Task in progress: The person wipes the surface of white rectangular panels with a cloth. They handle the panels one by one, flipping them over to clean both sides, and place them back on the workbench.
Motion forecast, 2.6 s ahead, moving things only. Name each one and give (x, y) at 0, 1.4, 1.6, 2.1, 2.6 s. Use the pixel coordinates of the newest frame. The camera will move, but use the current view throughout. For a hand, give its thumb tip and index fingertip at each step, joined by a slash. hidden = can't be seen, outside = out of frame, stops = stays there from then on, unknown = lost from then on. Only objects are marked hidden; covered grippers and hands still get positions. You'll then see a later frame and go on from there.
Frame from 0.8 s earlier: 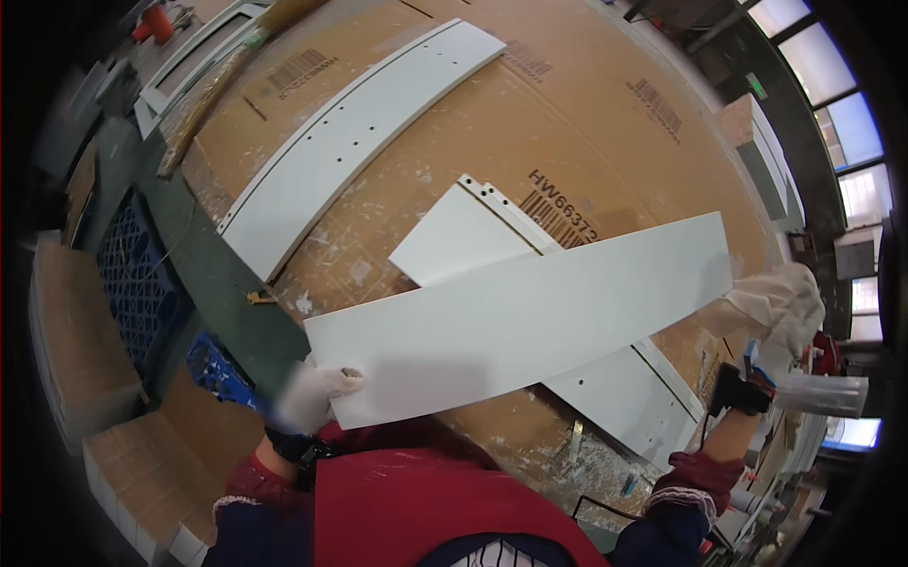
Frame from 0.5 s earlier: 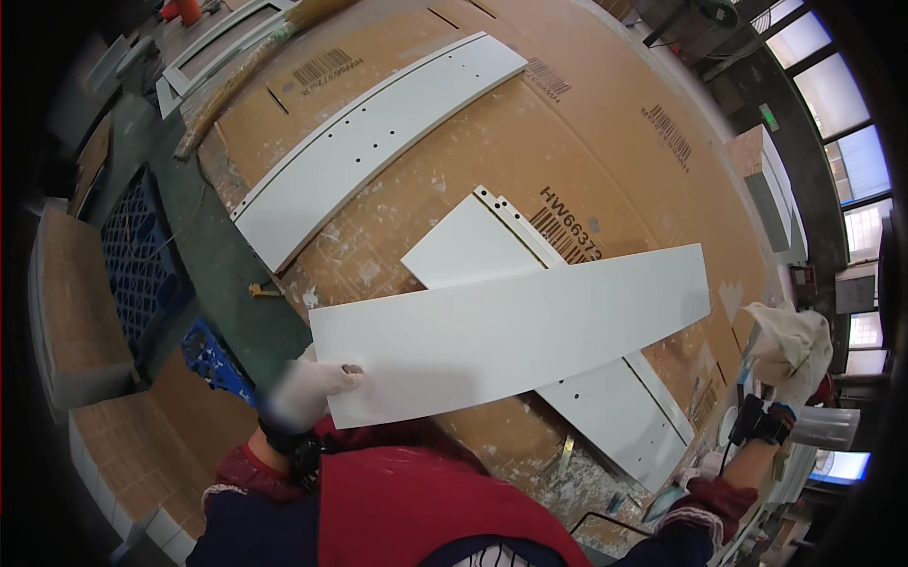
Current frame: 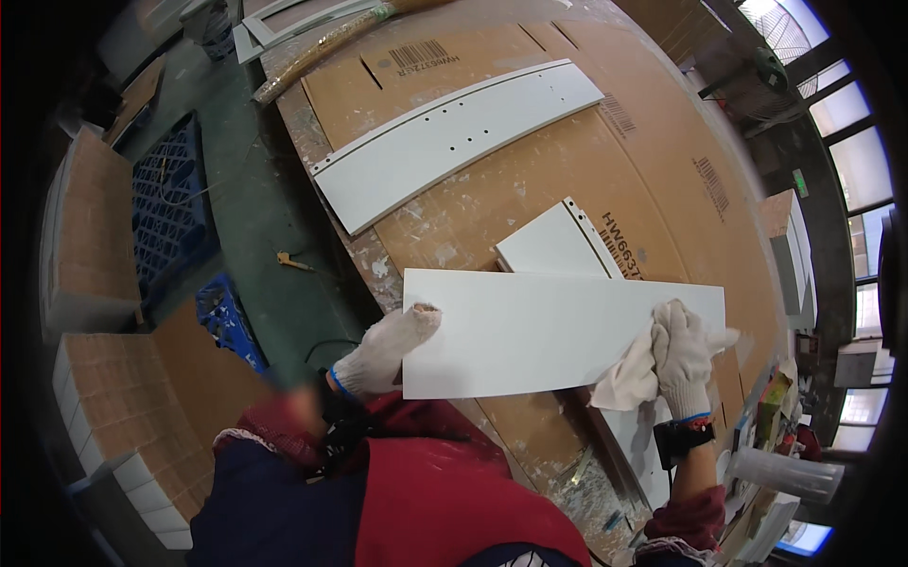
plain white rectangular panel: (567, 330) (577, 326) (580, 333) stops
off-white wiping cloth: (636, 369) (535, 364) (526, 328) (645, 413) (631, 443)
left hand: (439, 347)/(450, 320) (452, 316)/(485, 308) (449, 340)/(479, 317) (413, 309)/(420, 243) (457, 345)/(490, 325)
right hand: (657, 327)/(669, 306) (555, 352)/(557, 321) (537, 311)/(537, 289) (654, 385)/(677, 355) (661, 424)/(664, 412)

